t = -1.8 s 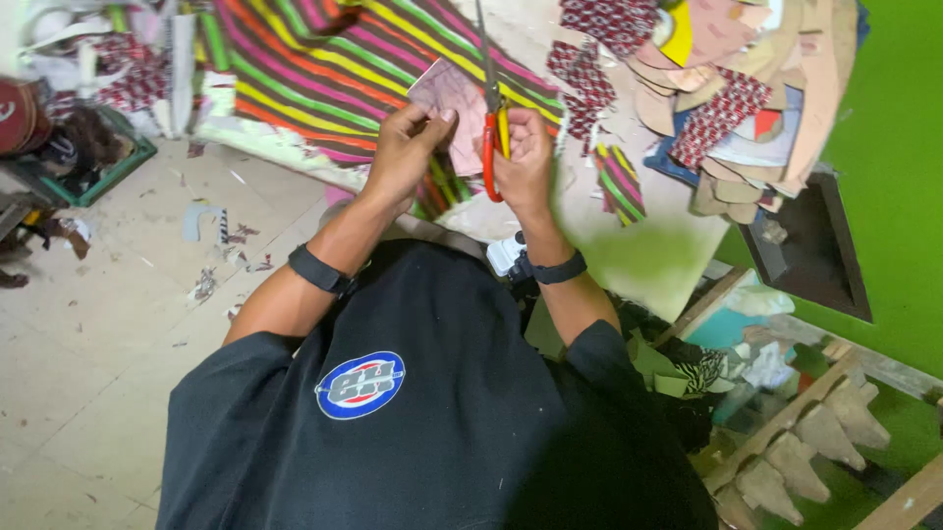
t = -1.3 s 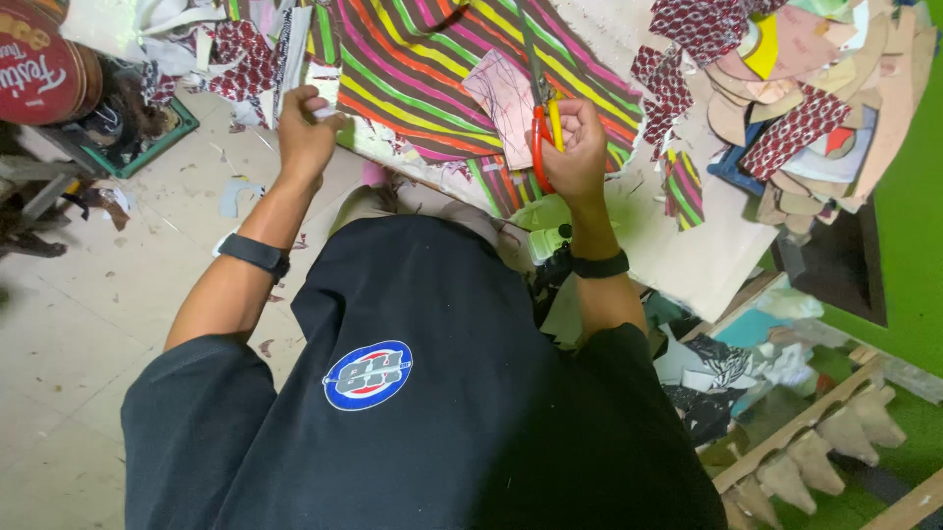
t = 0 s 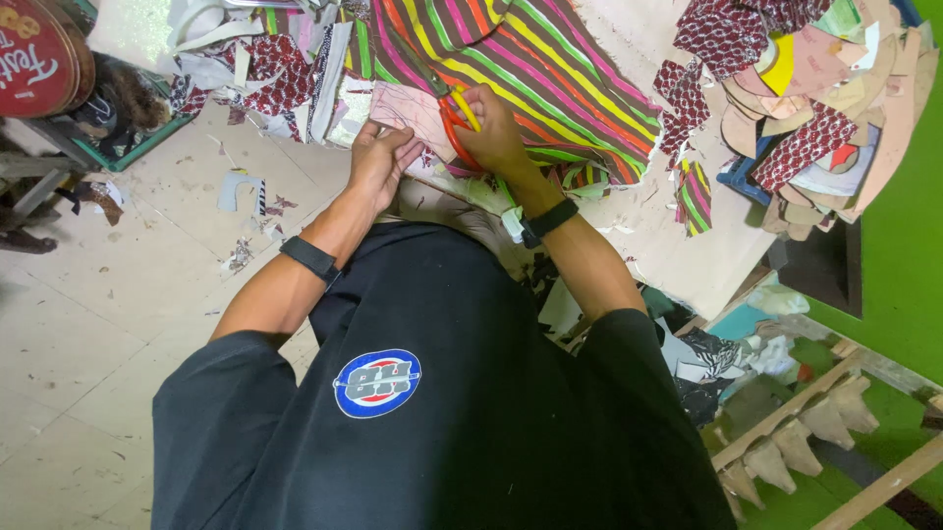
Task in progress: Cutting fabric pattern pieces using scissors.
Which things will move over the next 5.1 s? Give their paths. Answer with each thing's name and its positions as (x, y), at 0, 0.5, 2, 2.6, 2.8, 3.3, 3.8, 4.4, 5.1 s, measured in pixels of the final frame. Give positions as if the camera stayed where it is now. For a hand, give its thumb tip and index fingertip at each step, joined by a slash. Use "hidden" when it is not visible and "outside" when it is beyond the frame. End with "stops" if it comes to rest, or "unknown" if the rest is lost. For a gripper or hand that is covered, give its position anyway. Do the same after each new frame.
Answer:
scissors with orange and yellow handles: (442, 91) (432, 93) (436, 96) (527, 161) (510, 195) (465, 235) (433, 241) (408, 210) (415, 190)
multicolored striped fabric: (508, 79) (502, 83) (512, 89) (518, 105) (517, 121) (497, 122) (483, 111) (465, 103) (469, 94)
left hand: (407, 132)/(399, 119) (410, 122)/(405, 122) (419, 125)/(416, 118) (416, 119)/(410, 109) (413, 114)/(406, 105) (392, 107)/(382, 96) (401, 93)/(395, 90) (408, 92)/(401, 92) (409, 97)/(402, 98)
right hand: (447, 122)/(459, 101) (441, 124)/(452, 95) (441, 126)/(459, 104) (519, 181)/(534, 172) (500, 219)/(516, 208) (450, 262)/(456, 252) (428, 260)/(414, 257) (404, 225)/(383, 222) (406, 208)/(390, 202)

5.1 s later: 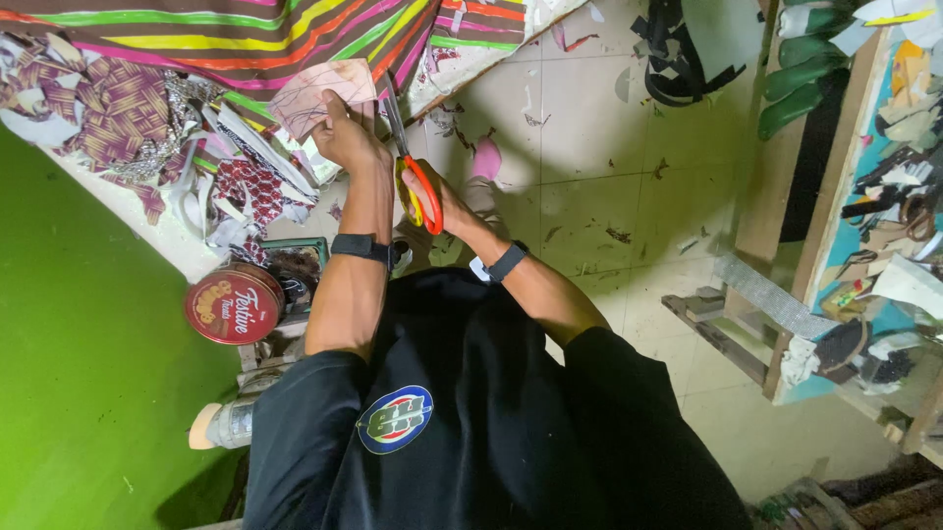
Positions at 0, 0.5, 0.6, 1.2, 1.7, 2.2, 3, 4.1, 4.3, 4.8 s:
pink paper pattern template: (323, 93) (326, 94) (328, 95) (337, 101) (338, 101) (336, 102) (337, 108) (336, 114) stops
left hand: (328, 93)/(331, 100) (331, 93)/(332, 100) (332, 94)/(335, 101) (343, 101)/(344, 107) (345, 102)/(344, 105) (345, 104)/(347, 112) (341, 108)/(340, 113) (343, 115)/(348, 131) stops

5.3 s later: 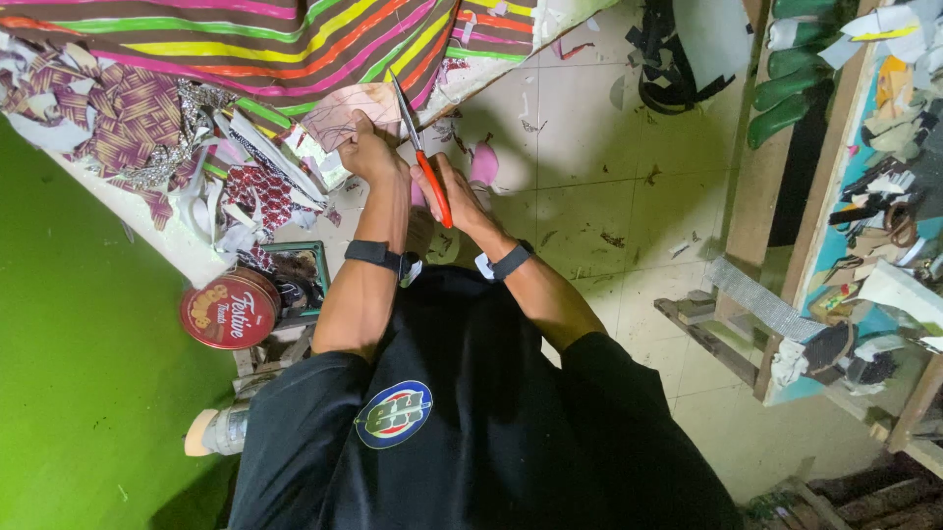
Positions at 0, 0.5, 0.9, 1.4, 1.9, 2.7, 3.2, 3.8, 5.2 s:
scissors with orange and yellow handles: (417, 147) (422, 147) (426, 150) (513, 165) (526, 125) (508, 73) (499, 72) (491, 85) (492, 89)
pink paper pattern template: (351, 113) (356, 114) (361, 114) (376, 108) (381, 123) (404, 108) (412, 114) stops
multicolored striped fabric: (318, 41) (326, 39) (339, 38) (396, 24) (432, 19) outside outside outside outside
left hand: (358, 112)/(361, 117) (362, 111)/(366, 120) (368, 115)/(369, 125) (382, 107)/(377, 109) (389, 122)/(380, 119) (409, 106)/(396, 104) (420, 115)/(412, 116) (414, 120)/(403, 119) (413, 121)/(398, 119)
right hand: (414, 169)/(428, 178) (416, 169)/(436, 180) (421, 173)/(434, 176) (514, 188)/(521, 191) (540, 148)/(542, 147) (527, 53)/(542, 93) (512, 67)/(530, 90) (501, 96)/(527, 101) (508, 98)/(527, 104)

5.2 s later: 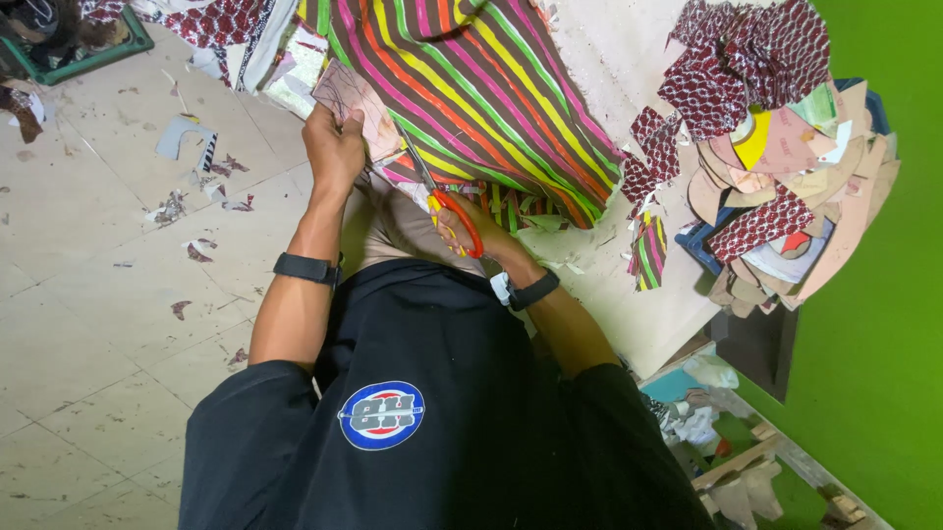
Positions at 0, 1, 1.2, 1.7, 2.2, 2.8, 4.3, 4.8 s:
scissors with orange and yellow handles: (430, 185) (426, 183) (424, 180) (424, 176) (423, 166) (422, 160) (413, 137) (407, 123)
multicolored striped fabric: (471, 97) (466, 97) (466, 95) (463, 92) (459, 88) (460, 83) (443, 68) (437, 58)
right hand: (435, 211)/(433, 218) (427, 208)/(429, 213) (427, 204)/(428, 210) (426, 199)/(432, 211) (434, 192)/(428, 198) (428, 184)/(429, 194) (430, 152)/(417, 165) (427, 150)/(431, 155)

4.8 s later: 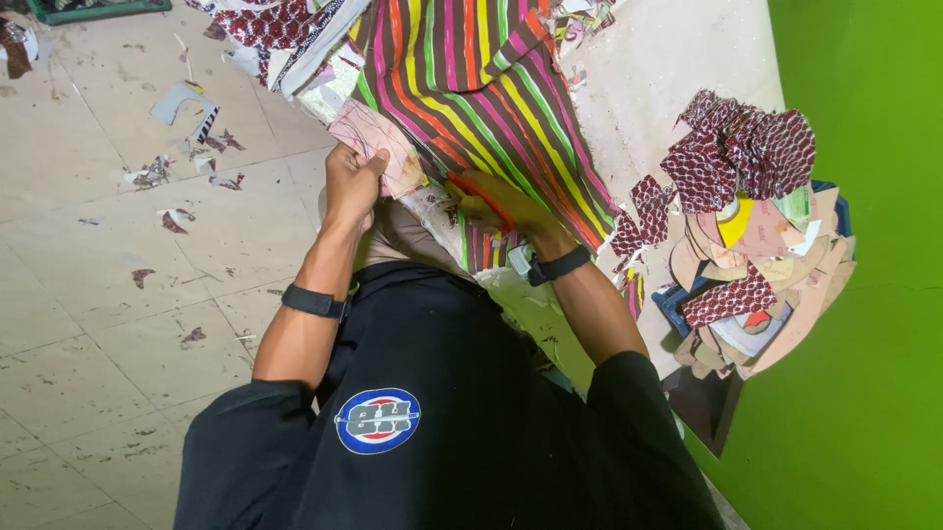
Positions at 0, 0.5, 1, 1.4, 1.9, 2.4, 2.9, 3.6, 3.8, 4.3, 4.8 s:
scissors with orange and yellow handles: (446, 175) (452, 163) (448, 165) (450, 168) (458, 158) (455, 150) (454, 153) (446, 149) (446, 148) (439, 144) (436, 144)
multicolored striped fabric: (477, 112) (476, 103) (475, 98) (476, 95) (475, 90) (472, 85) stops
right hand: (461, 204)/(461, 206) (469, 191)/(454, 182) (466, 196)/(461, 194) (465, 202)/(461, 194) (485, 179)/(476, 191) (474, 171)/(471, 178) (479, 180)/(466, 163) (483, 172)/(469, 182) (471, 180)/(461, 169) (466, 175)/(453, 168) (460, 176)/(467, 170)

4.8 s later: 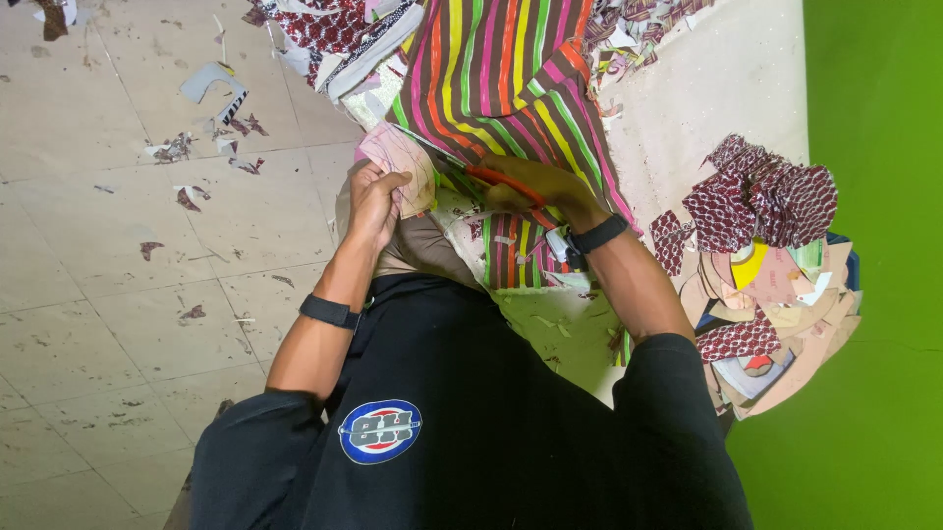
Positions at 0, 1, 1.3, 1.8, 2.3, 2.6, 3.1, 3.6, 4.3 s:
scissors with orange and yellow handles: (463, 165) (458, 161) (457, 160) (454, 159) (455, 159) (455, 155) (555, 175) (640, 297) (672, 340)
pink paper pattern template: (399, 166) (407, 168) (408, 169) (413, 172) (417, 175) (424, 180) (417, 158) (598, 241) (623, 308)
multicolored striped fabric: (502, 113) (508, 110) (510, 109) (512, 111) (517, 110) (549, 115) stops
left hand: (408, 177)/(409, 156) (413, 180)/(417, 159) (414, 183)/(416, 167) (419, 183)/(424, 161) (421, 185)/(425, 168) (428, 188)/(428, 178) (422, 168)/(426, 139) (597, 251)/(609, 229) (638, 301)/(641, 292)
right hand: (483, 200)/(489, 192) (481, 196)/(484, 198) (479, 197)/(460, 178) (472, 197)/(463, 181) (472, 195)/(466, 190) (471, 194)/(466, 176) (538, 218)/(555, 195) (593, 309)/(622, 304) (616, 334)/(653, 346)

